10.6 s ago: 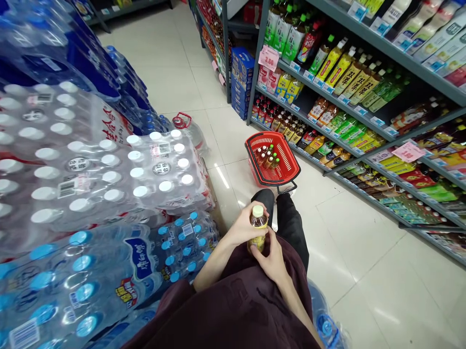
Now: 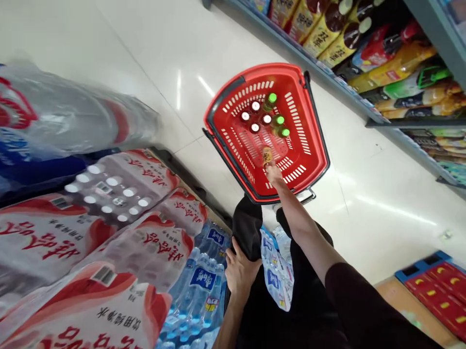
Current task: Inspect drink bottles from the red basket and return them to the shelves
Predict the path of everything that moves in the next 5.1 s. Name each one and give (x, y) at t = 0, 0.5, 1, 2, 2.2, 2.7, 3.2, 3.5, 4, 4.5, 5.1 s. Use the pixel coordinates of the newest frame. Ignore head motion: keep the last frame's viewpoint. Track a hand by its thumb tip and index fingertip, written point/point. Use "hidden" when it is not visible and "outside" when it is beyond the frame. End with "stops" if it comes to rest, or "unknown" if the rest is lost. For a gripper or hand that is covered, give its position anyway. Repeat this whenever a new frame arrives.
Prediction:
yellow-label tea bottle with cream cap: hidden (282, 181) (314, 222) outside outside outside outside outside outside stops
left hand: (257, 255)/(233, 237) (263, 266)/(238, 255) (262, 277)/(237, 269) outside outside outside outside outside outside outside outside

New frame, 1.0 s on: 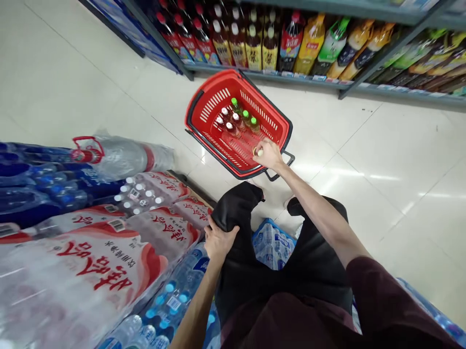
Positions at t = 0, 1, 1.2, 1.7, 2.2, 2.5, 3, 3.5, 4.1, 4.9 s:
left hand: (236, 225)/(208, 217) outside outside unknown

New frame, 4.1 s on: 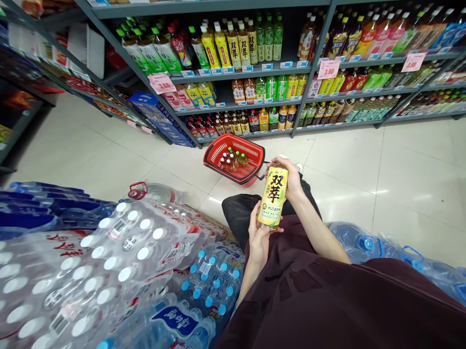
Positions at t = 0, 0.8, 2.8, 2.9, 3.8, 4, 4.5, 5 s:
right hand: (278, 157)/(274, 162) (275, 160)/(272, 165) (272, 161)/(272, 164) (271, 162)/(271, 164) (272, 160)/(271, 162) (280, 159)/(271, 160) (289, 158)/(282, 162) (265, 167)/(267, 168)

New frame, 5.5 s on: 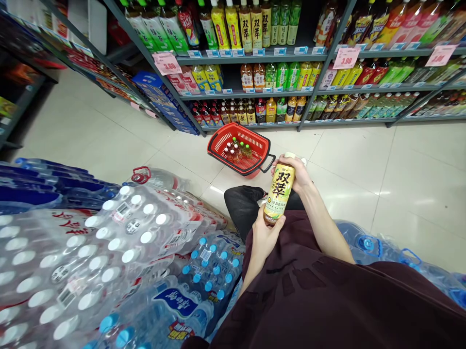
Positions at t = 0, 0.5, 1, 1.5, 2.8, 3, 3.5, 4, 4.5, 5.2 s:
yellow-label tea bottle with cream cap: (279, 192) (286, 190) (290, 191) (285, 191) (287, 193) (288, 192) (288, 193) (288, 194) (289, 198) (274, 194)
left hand: (283, 216)/(270, 201) (282, 216)/(269, 200) (280, 218)/(272, 202) (274, 212)/(274, 206) (263, 208)/(287, 219) (265, 208)/(288, 218) (268, 210)/(285, 220) (268, 210)/(284, 221) (265, 207)/(286, 213) (276, 220)/(253, 201)
right hand: (280, 159)/(281, 160) (294, 158)/(292, 161) (301, 159)/(296, 162) (285, 159)/(287, 161) (307, 150)/(304, 162) (306, 149)/(305, 161) (302, 148)/(303, 161) (302, 150)/(305, 162) (312, 157)/(307, 170) (288, 156)/(281, 154)

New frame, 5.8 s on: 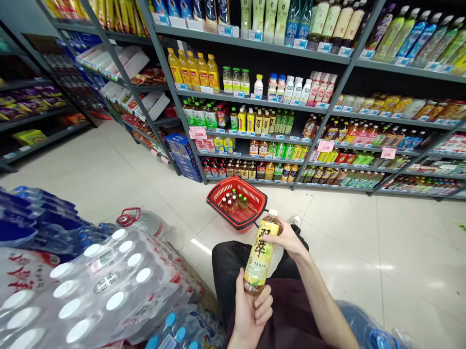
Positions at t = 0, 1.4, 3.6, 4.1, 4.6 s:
yellow-label tea bottle with cream cap: (261, 253) (302, 203) (266, 118) (264, 120) (263, 121)
left hand: (247, 267)/(259, 295) (238, 252)/(231, 239) unknown
right hand: (262, 239)/(264, 219) (295, 211)/(299, 208) (263, 123)/(269, 120) unknown

